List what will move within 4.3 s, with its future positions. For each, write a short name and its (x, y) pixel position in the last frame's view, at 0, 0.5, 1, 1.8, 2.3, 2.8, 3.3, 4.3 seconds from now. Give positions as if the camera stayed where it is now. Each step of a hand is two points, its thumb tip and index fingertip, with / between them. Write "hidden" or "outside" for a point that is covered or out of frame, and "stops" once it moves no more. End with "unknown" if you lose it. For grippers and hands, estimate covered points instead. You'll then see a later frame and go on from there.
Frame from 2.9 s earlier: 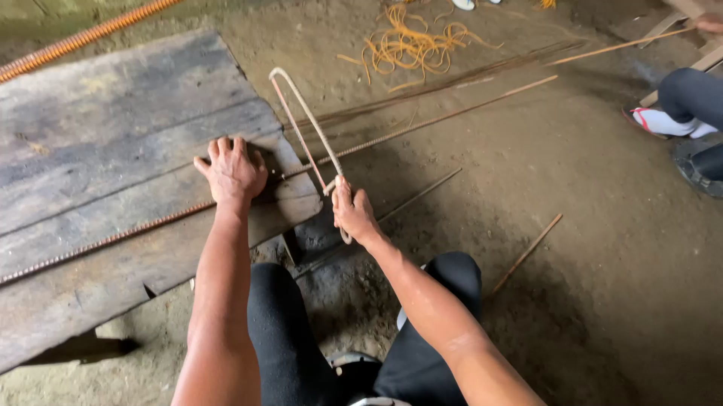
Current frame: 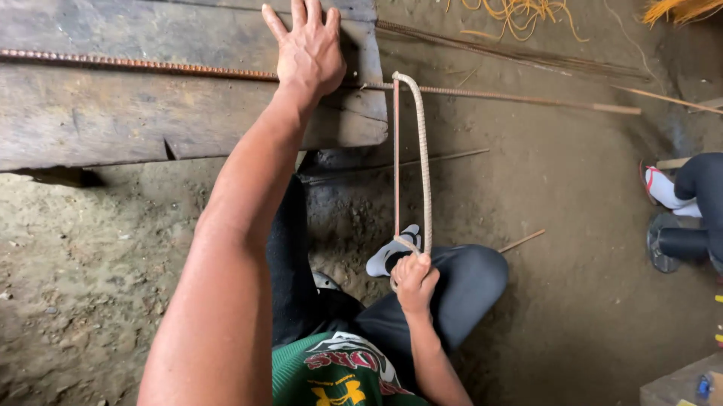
hacksaw with bent rebar frame: (420, 175) (423, 73) (419, 87) (419, 58) (403, 163) (406, 127) (405, 157) (406, 164)
right hand: (429, 259)/(429, 259) (409, 175)/(411, 161) (416, 185)/(400, 188) (421, 141)/(412, 149) (401, 242)/(397, 252) (393, 196)/(398, 188) (403, 237)/(405, 228) (407, 242)/(404, 258)

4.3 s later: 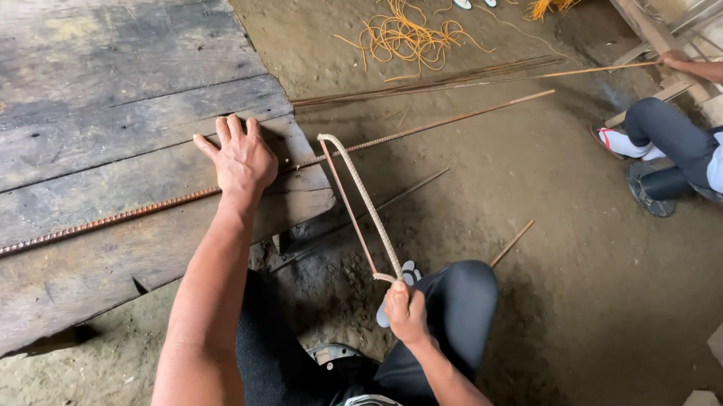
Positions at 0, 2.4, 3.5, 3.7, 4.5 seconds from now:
hacksaw with bent rebar frame: (367, 212) (338, 137) (332, 140) stops
right hand: (395, 282)/(398, 299) (366, 200)/(363, 218) (349, 191)/(335, 203) (351, 193)/(335, 203) (353, 197)/(355, 210)

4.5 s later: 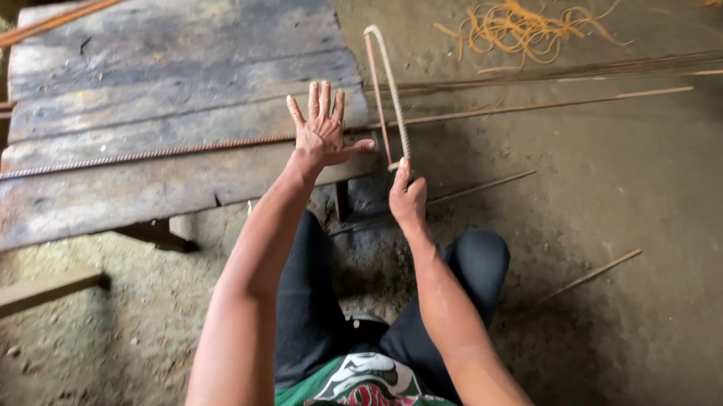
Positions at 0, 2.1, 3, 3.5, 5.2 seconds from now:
hacksaw with bent rebar frame: (393, 106) (429, 158) (406, 98) (431, 147) (408, 123)
left hand: (373, 147)/(339, 95) (375, 122)/(360, 91) stops
right hand: (407, 167)/(409, 182) (456, 245)/(450, 248) (423, 179)/(411, 185) (459, 232)/(445, 236) (431, 187)/(416, 213)

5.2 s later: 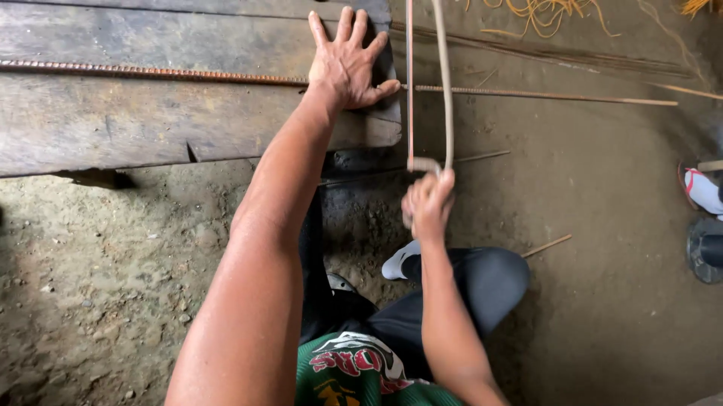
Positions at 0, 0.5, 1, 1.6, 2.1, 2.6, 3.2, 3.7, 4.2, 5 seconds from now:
hacksaw with bent rebar frame: (442, 90) (440, 53) (441, 113) (439, 159) (438, 66) (416, 69) (432, 42) (439, 138) (438, 165) (435, 167)
right hand: (451, 174)/(426, 198) (450, 117)/(426, 147) (448, 207)/(421, 202) (452, 253)/(433, 272) (435, 145)/(414, 165) (406, 159)/(412, 156) (415, 119)/(420, 112) (439, 224)/(439, 217) (432, 253)/(433, 255) (446, 253)/(434, 264)

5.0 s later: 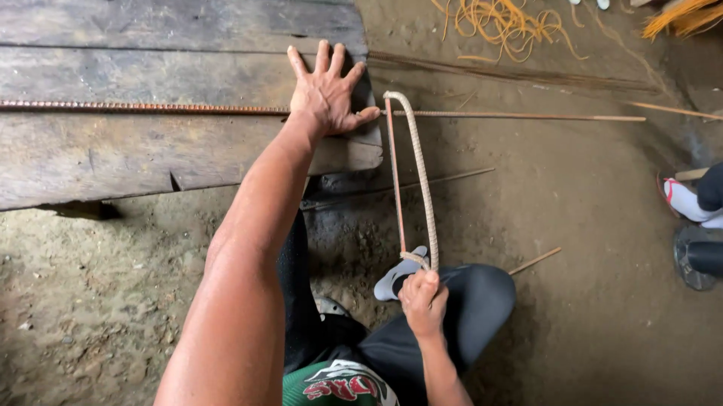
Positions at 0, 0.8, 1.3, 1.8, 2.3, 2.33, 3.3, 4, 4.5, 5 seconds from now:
hacksaw with bent rebar frame: (419, 186) (422, 158) (421, 173) (415, 93) (414, 71) (414, 63) (420, 146) (420, 155) (420, 81) (415, 138)
right hand: (434, 271)/(423, 283) (427, 248)/(422, 252) (427, 259)/(415, 270) (429, 191)/(410, 204) (426, 154)/(408, 164) (426, 148)/(406, 158) (432, 235)/(414, 253) (430, 243)/(411, 262) (426, 161)/(406, 174) (405, 240)/(406, 244)

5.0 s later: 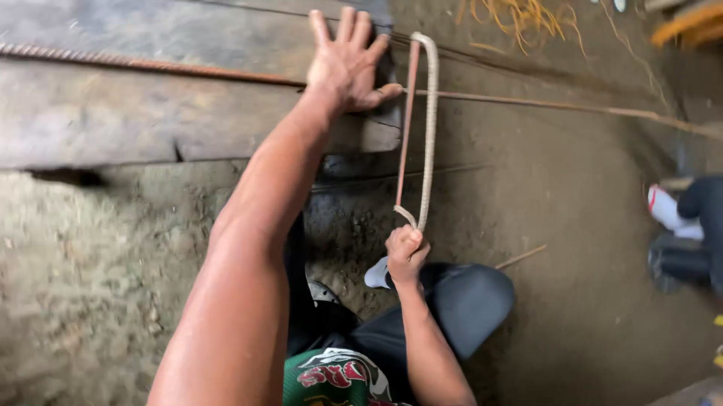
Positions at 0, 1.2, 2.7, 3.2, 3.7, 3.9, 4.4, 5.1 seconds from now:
hacksaw with bent rebar frame: (426, 140) (416, 155) (427, 93) (424, 172) (419, 155) (424, 172) (424, 164) (423, 172)
left hand: (401, 97)/(384, 44) (392, 108)/(376, 62) (392, 102)/(377, 52) (389, 103)/(373, 53) (386, 103)/(370, 52) stops
right hand: (407, 243)/(407, 246) (408, 245)/(406, 243) (429, 175)/(412, 188) (418, 265)/(416, 268) (415, 261)/(407, 258) (432, 268)/(422, 275) (425, 250)/(406, 273) (427, 258)/(406, 278)

